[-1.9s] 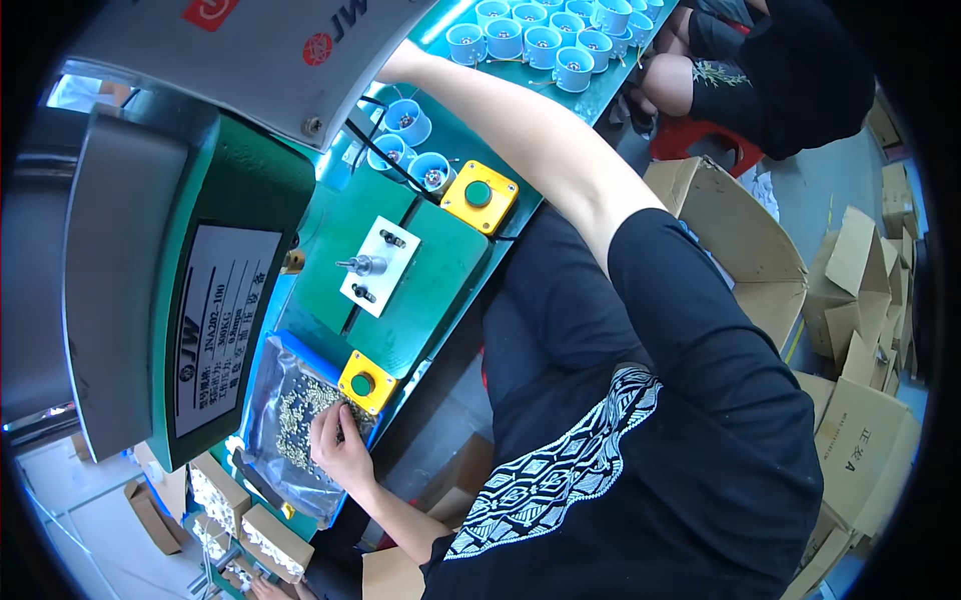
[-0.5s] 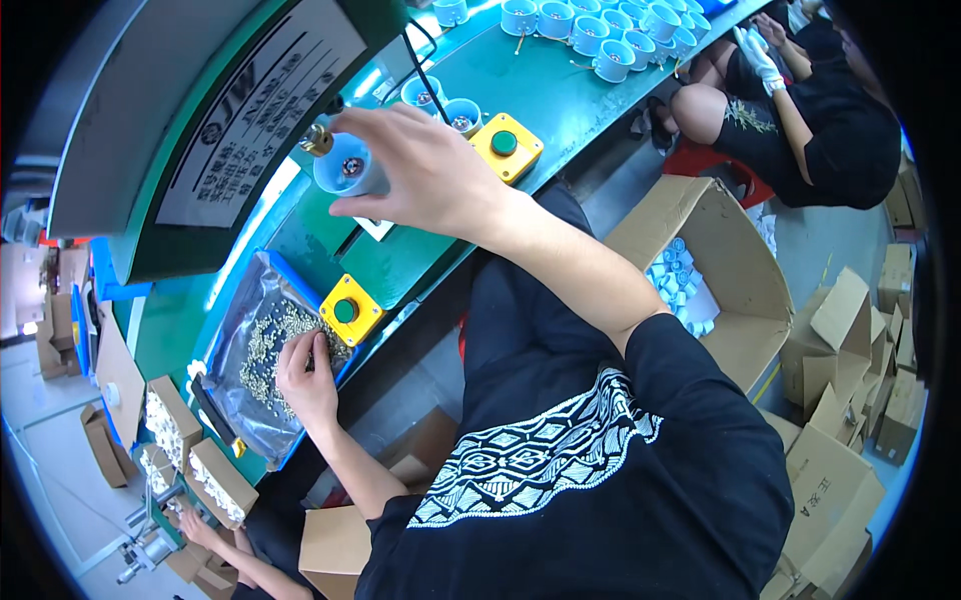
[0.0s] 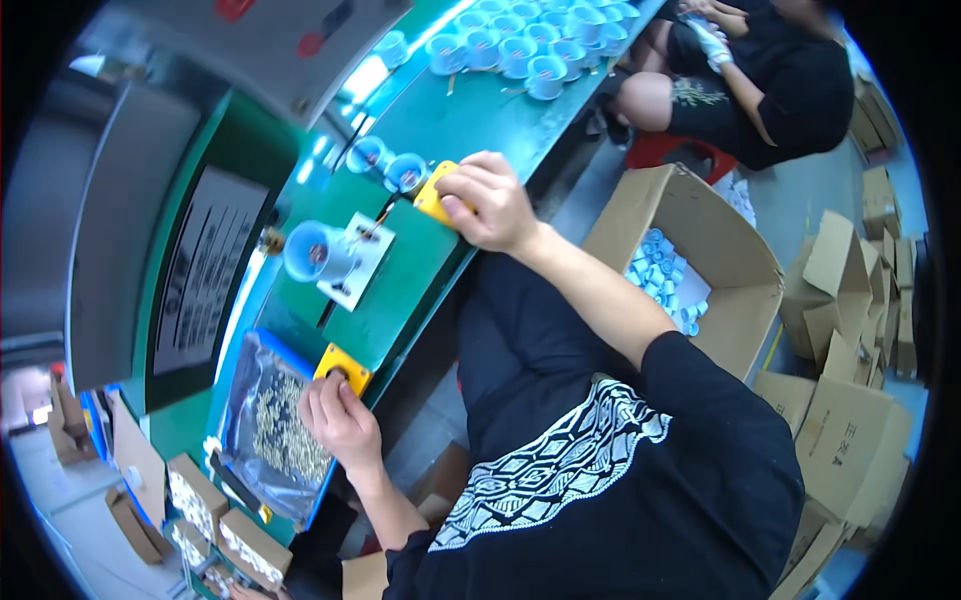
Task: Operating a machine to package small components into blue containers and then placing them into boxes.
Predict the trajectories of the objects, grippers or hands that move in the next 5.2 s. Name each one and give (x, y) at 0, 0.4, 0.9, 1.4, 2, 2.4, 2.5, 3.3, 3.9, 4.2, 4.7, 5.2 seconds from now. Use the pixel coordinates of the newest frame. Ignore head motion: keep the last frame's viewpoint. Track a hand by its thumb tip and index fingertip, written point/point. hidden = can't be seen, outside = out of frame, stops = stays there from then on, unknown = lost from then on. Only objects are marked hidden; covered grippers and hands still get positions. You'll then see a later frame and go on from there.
light blue plastic cup with wire: (315, 252) (315, 252) (315, 252) (315, 252) (315, 252) (315, 252) (315, 252) (315, 252) (315, 252) (315, 252) (373, 45) hidden
left hand: (340, 386)/(338, 380) (314, 382)/(309, 376) (310, 381)/(308, 381) (284, 356)/(276, 351) (322, 238)/(309, 241) (326, 336)/(321, 331) (336, 357)/(332, 353) (321, 396)/(313, 383) (323, 413)/(318, 411) stops
right hand: (450, 195)/(446, 185) (434, 177)/(425, 176) (441, 177)/(431, 174) (442, 173)/(430, 170) (441, 169)/(429, 166) (449, 174)/(436, 172) (448, 177)/(434, 175) (464, 176)/(453, 171) (458, 179)/(452, 165) (336, 280)/(322, 204) (347, 69)/(366, 26) (402, 135)/(394, 134)

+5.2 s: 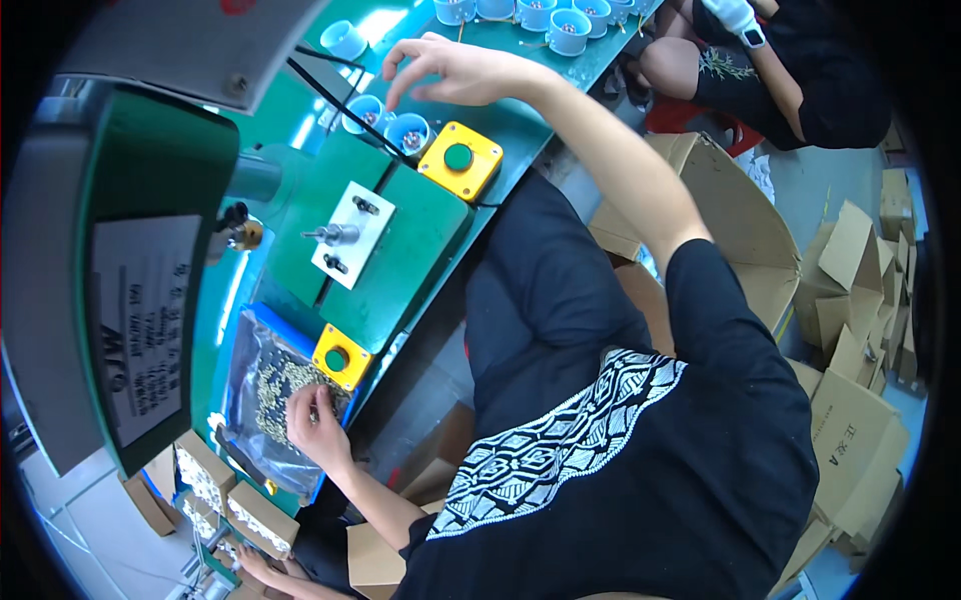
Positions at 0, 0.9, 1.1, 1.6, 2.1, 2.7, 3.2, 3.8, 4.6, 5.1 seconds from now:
light blue plastic cup with wire: (408, 136) (303, 244) (293, 254) (290, 237) (298, 232) (307, 244) stops
left hand: (319, 389)/(318, 389) (320, 388)/(315, 386) (323, 388)/(318, 386) (324, 385)/(320, 385) (327, 383)/(322, 384) (365, 363)/(356, 363) (368, 362)/(358, 363) (356, 360)/(350, 358) (317, 369)/(315, 370) (309, 371)/(305, 367)
right hand: (406, 91)/(397, 91) (314, 282)/(284, 212) (306, 282)/(275, 214) (302, 275)/(279, 198) (307, 264)/(290, 191) (327, 262)/(297, 207) (340, 260)/(315, 196) (451, 183)/(449, 166) unknown

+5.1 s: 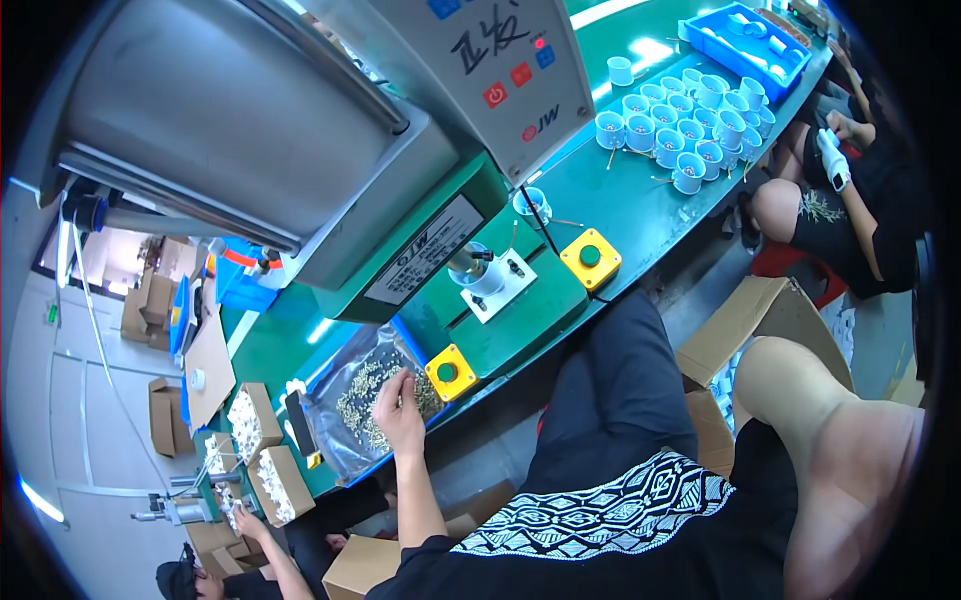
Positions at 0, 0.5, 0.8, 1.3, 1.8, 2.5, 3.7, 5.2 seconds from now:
left hand: (409, 378)/(408, 374) (402, 396)/(398, 390) (433, 294)/(428, 285) (482, 265)/(473, 262) (452, 351)/(443, 332) (414, 389)/(398, 373) (418, 385)/(417, 380) (414, 386)/(413, 381)

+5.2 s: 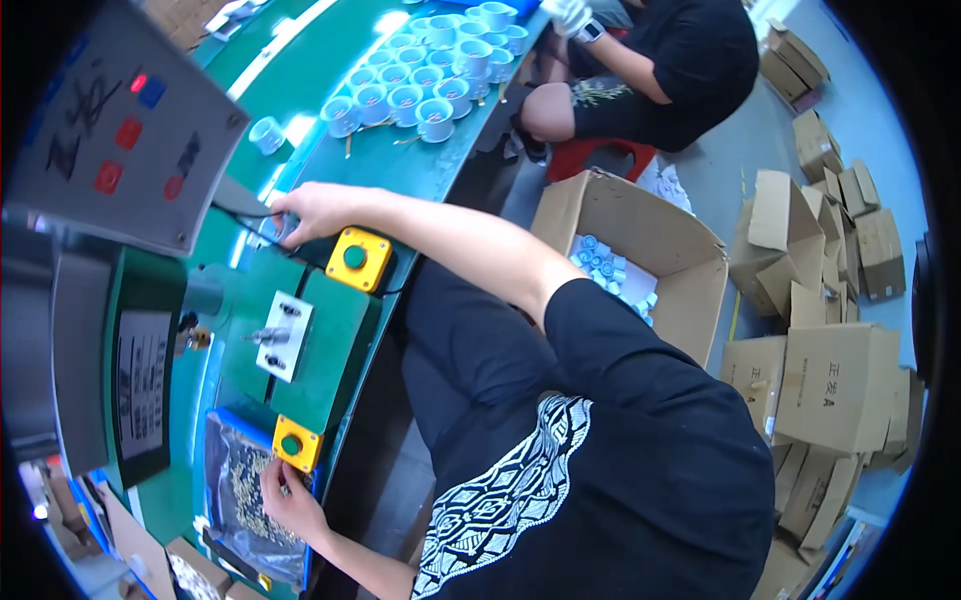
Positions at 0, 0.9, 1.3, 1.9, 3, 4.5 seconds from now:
light blue plastic cup with wire: (284, 219) (320, 253) (250, 338) stops
left hand: (284, 468)/(280, 463) (289, 462)/(286, 459) (287, 468)/(284, 463) (281, 466)/(279, 463) (265, 466)/(263, 461) (237, 334)/(228, 324)
right hand: (291, 254)/(275, 228) (300, 288)/(307, 223) (248, 371)/(228, 311) (323, 302)/(309, 263) (366, 238)/(350, 229) (369, 243)/(355, 228)

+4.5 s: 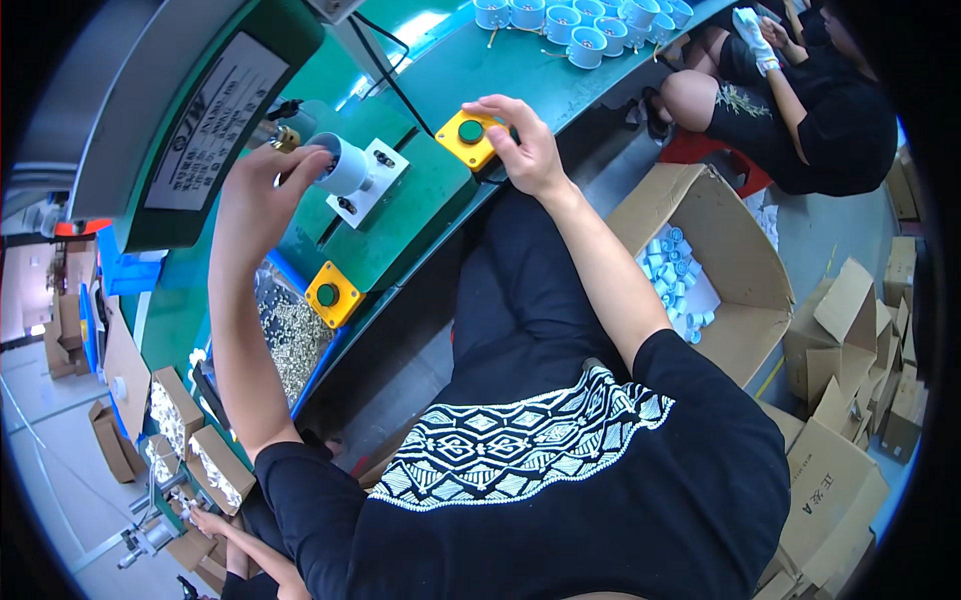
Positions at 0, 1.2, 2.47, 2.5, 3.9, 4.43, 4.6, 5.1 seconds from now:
light blue plastic cup with wire: (339, 163) (339, 163) (466, 20) (463, 21) hidden hidden hidden hidden
light blue plastic cup with wire: (493, 12) (493, 12) (493, 12) (493, 12) (325, 177) (336, 164) stops
left hand: (323, 164)/(315, 153) (306, 324)/(305, 315) (301, 332)/(298, 329) (300, 331)/(297, 328) (304, 325)/(301, 318) stops
right hand: (491, 129)/(481, 111) (523, 103)/(497, 102) (429, 59)/(449, 18) (434, 51)/(454, 15) (316, 208)/(316, 144) (326, 199)/(327, 131) (325, 203)/(327, 134) (328, 195)/(334, 127)

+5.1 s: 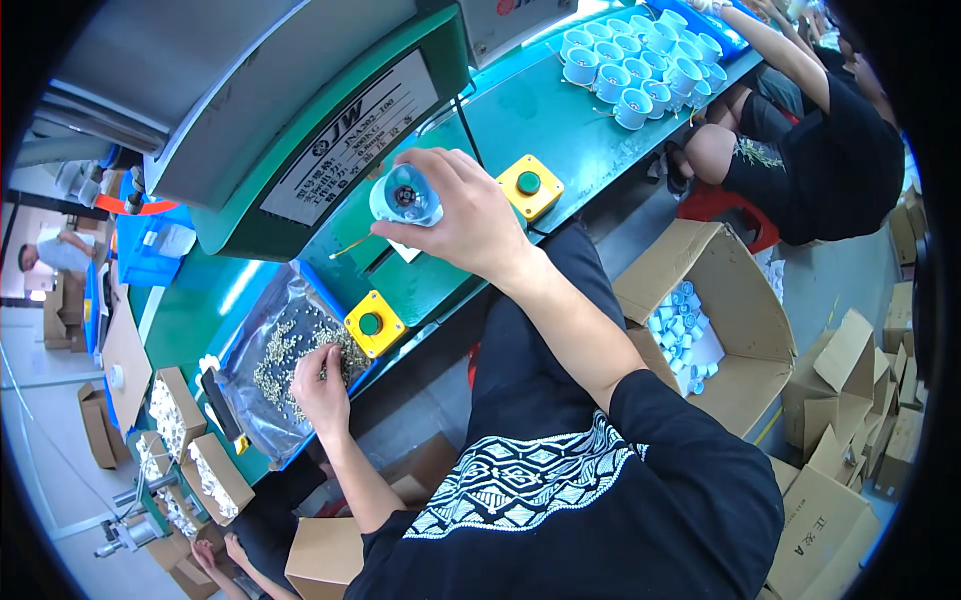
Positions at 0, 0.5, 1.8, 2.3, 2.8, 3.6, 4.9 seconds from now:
left hand: (332, 352)/(327, 347) (339, 350)/(338, 348) (347, 322)/(346, 320) (336, 325)/(332, 320) (389, 176)/(369, 174) (415, 181)/(392, 182) (329, 389)/(316, 383)
right hand: (384, 228)/(401, 161) (388, 232)/(401, 173) (550, 161)/(536, 163) (546, 164)/(532, 165) (535, 166)/(525, 167) (541, 161)/(528, 161) (551, 187)/(533, 170)

